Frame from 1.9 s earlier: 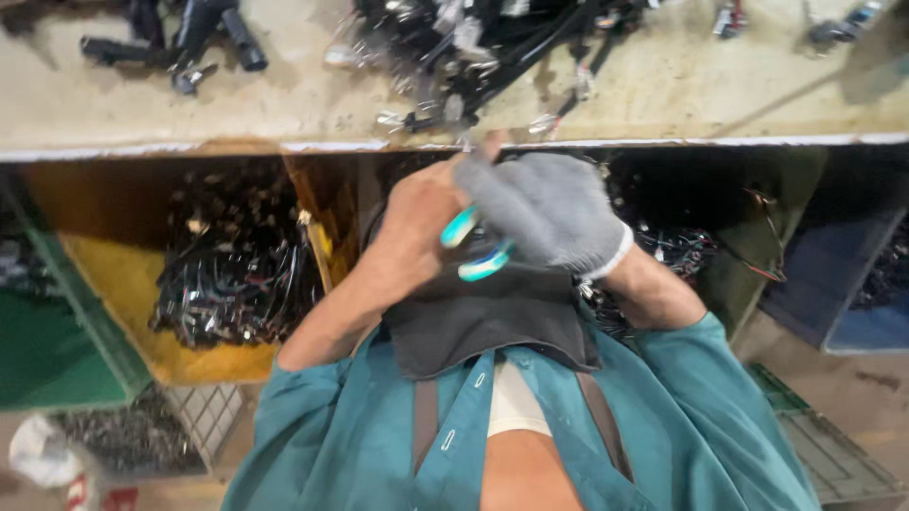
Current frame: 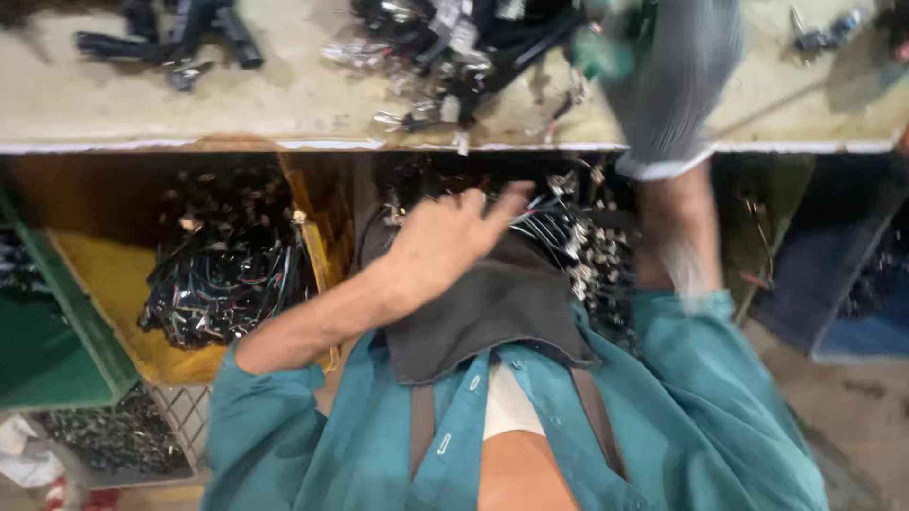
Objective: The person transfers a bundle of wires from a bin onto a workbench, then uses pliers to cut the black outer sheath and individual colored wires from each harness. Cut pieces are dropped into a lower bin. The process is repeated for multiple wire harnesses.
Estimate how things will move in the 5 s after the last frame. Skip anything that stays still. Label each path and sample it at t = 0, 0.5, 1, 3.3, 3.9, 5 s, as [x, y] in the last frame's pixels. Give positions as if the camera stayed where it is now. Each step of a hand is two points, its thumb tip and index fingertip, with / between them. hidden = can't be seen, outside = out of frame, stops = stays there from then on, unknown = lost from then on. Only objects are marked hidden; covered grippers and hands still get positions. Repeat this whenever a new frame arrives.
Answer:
teal-handled pliers: hidden [589, 124] [544, 136] [612, 112] [521, 250] [702, 203]
black-sheathed wire harness: hidden [577, 13] [548, 32] hidden hidden hidden
black-sheathed wire harness: hidden hidden hidden [544, 66] [439, 132] [475, 112]
black ignition switch: [239, 38] [261, 15] [493, 169] hidden hidden hidden
black ignition switch: hidden hidden hidden hidden [458, 207] [479, 211]
left hand: [470, 237]/[509, 190] [286, 44]/[243, 9] [481, 193]/[501, 155] outside [480, 205]/[503, 173] [478, 163]/[505, 182]

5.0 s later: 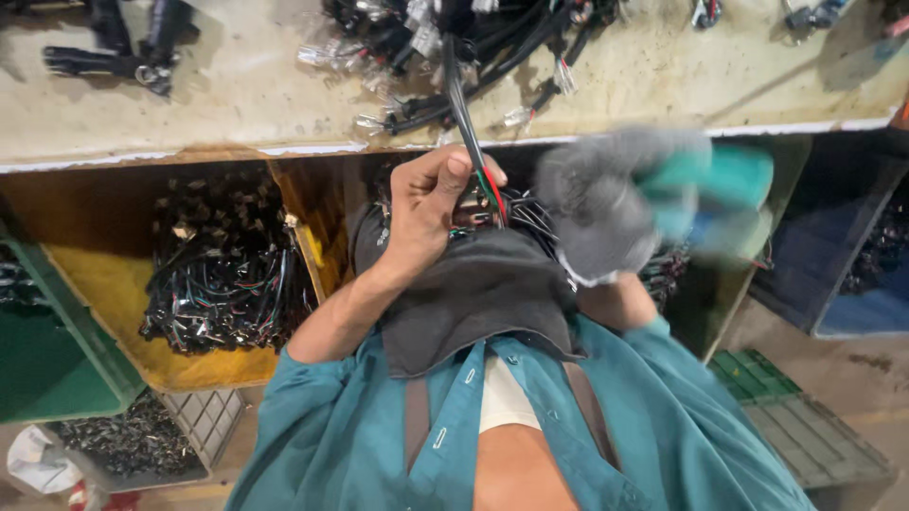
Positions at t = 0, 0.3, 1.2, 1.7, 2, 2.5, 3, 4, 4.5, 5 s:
teal-handled pliers: [696, 192] [579, 263] [587, 72] [508, 244] [669, 169] [574, 214] [657, 121] [560, 87] [503, 133] [490, 230]
black-sheathed wire harness: [459, 106] [387, 162] hidden hidden hidden hidden hidden hidden hidden hidden
black-sheathed wire harness: hidden hidden [510, 23] [386, 144] [468, 77] [467, 98] [544, 161] hidden hidden hidden
black-sheathed wire harness: hidden hidden hidden hidden hidden hidden hidden outside [437, 69] [430, 95]
black ignition switch: [469, 209] [495, 145] [466, 190] [471, 182] [485, 180] [490, 189] hidden hidden hidden hidden
black ignition switch with keys: [166, 28] [166, 28] [166, 28] [166, 28] [166, 28] [166, 28] [166, 28] [161, 69] [439, 198] [454, 189]
left hand: [464, 159]/[495, 177] [486, 102]/[521, 121] [486, 193]/[501, 172] [496, 186]/[510, 156] [496, 185]/[501, 159] [499, 197]/[506, 173] [492, 245]/[536, 199] [184, 66]/[131, 15] [462, 214]/[454, 177] [478, 189]/[485, 160]
right hand: [581, 156]/[581, 139] [495, 198]/[522, 173] [602, 75]/[620, 47] [506, 209]/[510, 174] [553, 144]/[551, 139] [537, 192]/[543, 161] [571, 88]/[578, 26] [547, 76]/[564, 48] [537, 117]/[529, 96] [492, 186]/[491, 180]

